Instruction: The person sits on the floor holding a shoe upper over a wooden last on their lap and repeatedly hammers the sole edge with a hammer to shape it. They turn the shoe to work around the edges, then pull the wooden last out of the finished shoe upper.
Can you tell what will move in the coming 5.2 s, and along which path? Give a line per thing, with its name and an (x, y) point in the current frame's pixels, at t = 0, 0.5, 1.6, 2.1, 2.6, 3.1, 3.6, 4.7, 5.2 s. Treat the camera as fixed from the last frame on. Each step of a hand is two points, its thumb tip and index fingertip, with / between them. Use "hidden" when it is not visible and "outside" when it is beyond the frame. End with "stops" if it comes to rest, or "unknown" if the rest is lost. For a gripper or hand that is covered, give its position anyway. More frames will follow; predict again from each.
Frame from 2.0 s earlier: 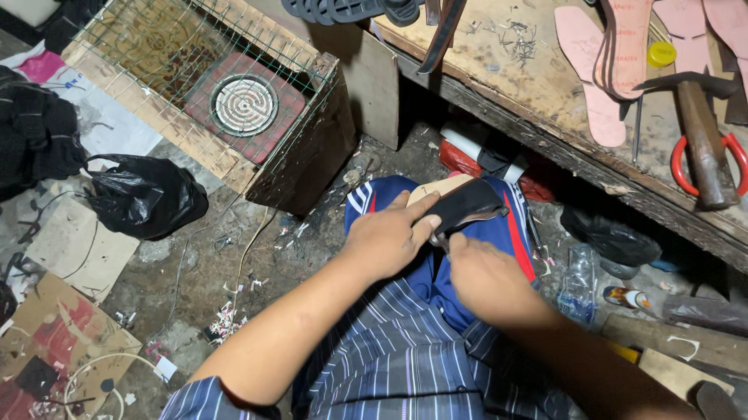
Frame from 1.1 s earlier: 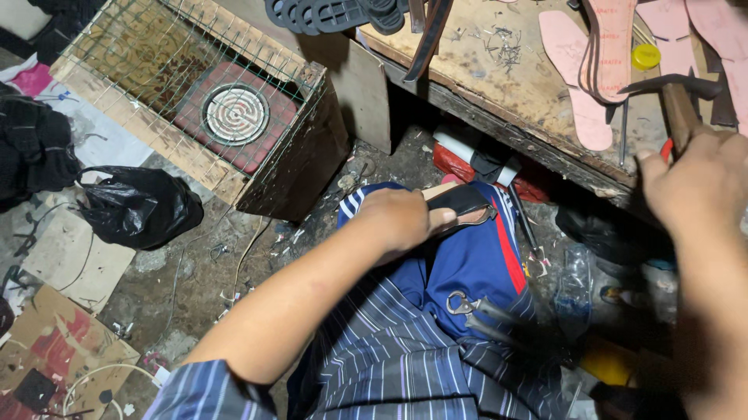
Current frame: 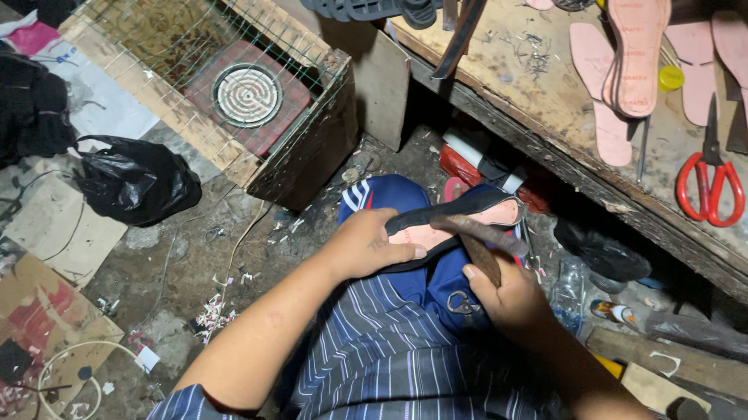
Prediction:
black shoe on a wooden last: (446, 228) (444, 304) outside outside outside outside outside outside outside
wooden-handled cobbler's hammer: (479, 247) (457, 379) hidden outside outside stops
grey-handled metal pincers: (465, 304) (465, 304) (465, 304) (465, 304) (465, 304) outside outside stops
left hand: (418, 257)/(401, 234) (414, 350)/(396, 314) outside outside/(475, 396) (292, 417)/outside outside/(452, 414) outside outside outside
right hand: (474, 276)/(477, 261) (472, 386)/(483, 356) outside outside outside outside outside outside outside

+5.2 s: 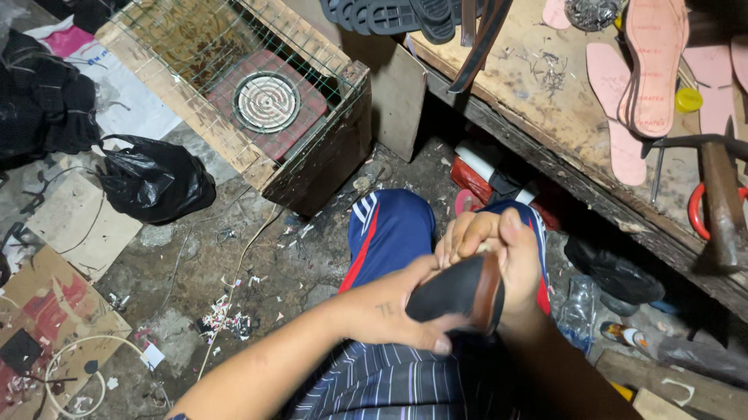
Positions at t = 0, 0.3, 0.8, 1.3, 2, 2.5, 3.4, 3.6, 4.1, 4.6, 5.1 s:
black shoe on a wooden last: (458, 294) (440, 277) (412, 285) (392, 196) (399, 193) (400, 183) (394, 188) (388, 191) (406, 202) (419, 196) (418, 199)
grey-handled metal pincers: (477, 323) (477, 323) (477, 323) (477, 323) (479, 276) (429, 233) (415, 237) (480, 210) (477, 217) (454, 224) (445, 230)
left hand: (446, 345)/(457, 269) (438, 290)/(439, 203) (418, 291)/(411, 213) (393, 166)/(405, 132) (406, 109)/(406, 128) (420, 116)/(419, 136) (404, 123)/(405, 139) (385, 114)/(394, 126) (403, 128)/(418, 145) (416, 138)/(428, 151) (421, 149)/(432, 160)
right hand: (518, 214)/(478, 249) (519, 226)/(466, 223) (474, 254)/(430, 243) (429, 242)/(423, 183) (461, 302)/(447, 281) (442, 214)/(394, 215) (404, 235)/(393, 230) (470, 205)/(457, 199) (476, 213)/(462, 208) (455, 243)/(465, 208) (452, 255)/(462, 237)

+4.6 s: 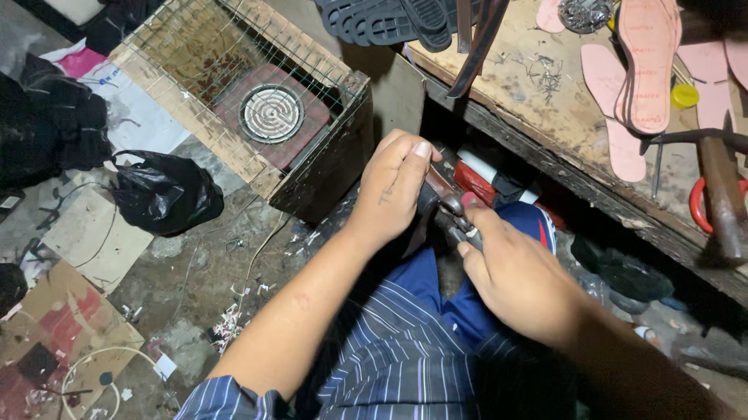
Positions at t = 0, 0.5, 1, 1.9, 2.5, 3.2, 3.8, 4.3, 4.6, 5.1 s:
black shoe on a wooden last: (427, 204) (427, 206) (416, 211) (409, 224) (382, 224) (437, 222) (477, 238) (474, 240) (478, 236) (484, 239)
wooden-handled cobbler's hammer: (721, 187) (721, 187) (721, 187) (721, 187) (721, 187) (721, 187) (721, 187) (704, 162) (715, 153) (611, 254)
grey-handled metal pincers: (462, 230) (453, 236) (446, 261) (432, 257) (407, 258) (415, 267) (499, 333) stops
left hand: (422, 148)/(434, 161) (428, 159)/(438, 169) (421, 220)/(426, 182) (412, 236)/(416, 198) (385, 237)/(382, 201) (383, 227)/(382, 201) (423, 240)/(429, 222) (430, 236)/(428, 221) (436, 267)/(431, 208) (439, 265)/(434, 214)
right hand: (463, 249)/(472, 214) (461, 261)/(470, 243) (440, 282)/(429, 263) (430, 275)/(435, 264) (397, 280)/(401, 275) (407, 291)/(408, 272) (614, 229)/(647, 204) (666, 189)/(699, 181) (684, 189)/(707, 191) (531, 278)/(535, 263)

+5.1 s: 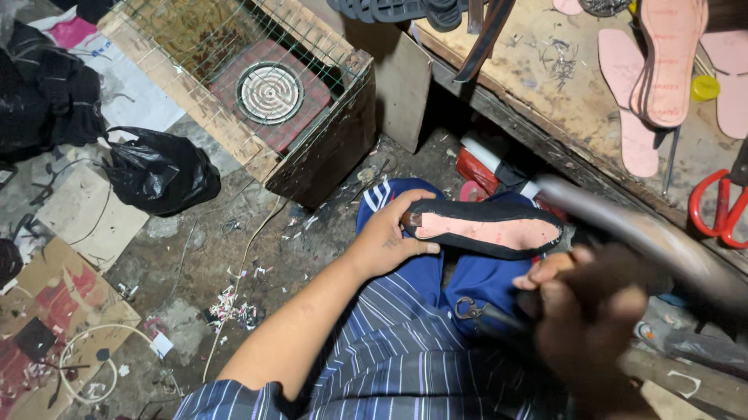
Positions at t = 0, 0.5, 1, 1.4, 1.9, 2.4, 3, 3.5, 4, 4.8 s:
black shoe on a wooden last: (482, 229) (494, 231) (407, 239) (465, 290) (509, 236) (514, 241) (409, 251) (507, 247) (508, 250) (461, 248)
wooden-handled cobbler's hammer: (619, 257) (464, 246) (737, 163) outside (670, 271) (665, 298) (701, 239) (643, 301) (640, 307) outside
left hand: (434, 254)/(431, 201) (434, 255)/(440, 203) (393, 205)/(405, 155) (502, 270)/(523, 219) (508, 243)/(532, 213) (536, 246)/(533, 228) (528, 246)/(525, 231) (513, 250)/(509, 227) (511, 253)/(503, 239) (495, 275)/(504, 227)
right hand: (528, 271)/(533, 256) (474, 266)/(488, 251) (694, 193)/(740, 183) (713, 232)/(722, 230) (654, 317)/(630, 285) (552, 285)/(546, 276) (562, 242)/(565, 256) (530, 272)/(548, 272) (541, 289)/(550, 273) (618, 305)/(629, 275)

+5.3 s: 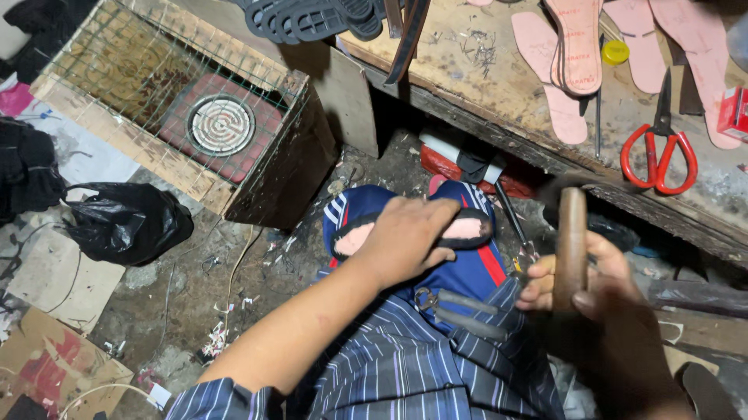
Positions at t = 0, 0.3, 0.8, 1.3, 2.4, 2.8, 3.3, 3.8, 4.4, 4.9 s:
black shoe on a wooden last: (413, 233) (412, 232) (411, 234) (410, 229) (418, 220) (428, 261) (396, 243) (431, 221) (366, 212) (363, 242)
wooden-handled cobbler's hammer: (570, 239) (677, 246) (525, 250) (622, 220) (568, 288) (517, 236) (470, 231) (634, 165) (498, 222) (489, 230)
left hand: (449, 260)/(452, 208) (442, 257)/(443, 203) (442, 261)/(445, 210) (443, 255)/(442, 203) (428, 253)/(403, 193) (394, 231)/(407, 193) (339, 168)/(365, 179) (345, 159)/(374, 180) (332, 132)/(368, 149) (329, 185)/(386, 211)
right hand: (558, 279)/(568, 244) (570, 286)/(568, 277) (533, 288)/(543, 279) (541, 286)/(552, 269) (549, 323)/(560, 314) (463, 268)/(476, 234) (440, 264)/(442, 239) (513, 277)/(511, 241) (491, 270)/(485, 249) (491, 276)/(490, 232)

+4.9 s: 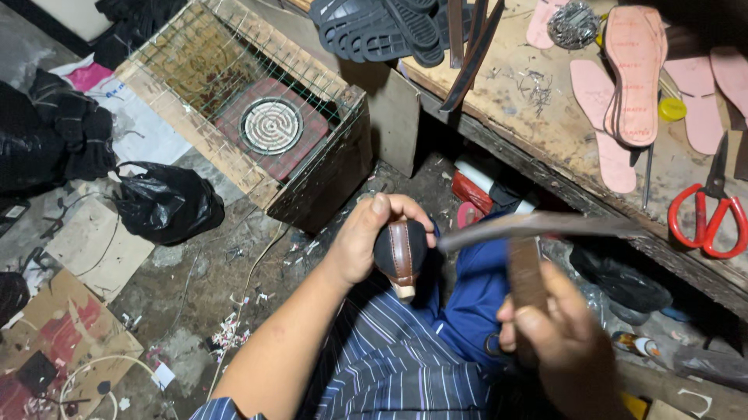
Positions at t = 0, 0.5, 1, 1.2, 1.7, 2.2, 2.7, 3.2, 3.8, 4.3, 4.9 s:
black shoe on a wooden last: (402, 257) (410, 278) (441, 251) (425, 244) (435, 256) (430, 256) (476, 288) (456, 291) (478, 252) (466, 255) (474, 252)
wooden-handled cobbler's hammer: (526, 266) (521, 251) (538, 238) (615, 236) (607, 273) (548, 271) (516, 283) (525, 274) (604, 295) (490, 261) (586, 265)
left hand: (381, 198)/(427, 230) (405, 219)/(431, 248) (445, 254)/(448, 217) (495, 276)/(469, 217) (504, 283)/(484, 244) (504, 287)/(482, 242) (502, 228)/(480, 185) (465, 257)/(479, 223) (468, 270)/(459, 202) (418, 280)/(423, 228) (420, 273)/(424, 224)
right hand: (523, 312)/(526, 267) (531, 298)/(534, 244) (534, 279)/(538, 246) (597, 274)/(598, 258) (581, 304)/(589, 276) (558, 310)/(572, 280) (504, 302)/(499, 266) (503, 300)/(502, 284) (563, 316)/(567, 293) (500, 305)/(507, 256) (522, 295)/(524, 285)

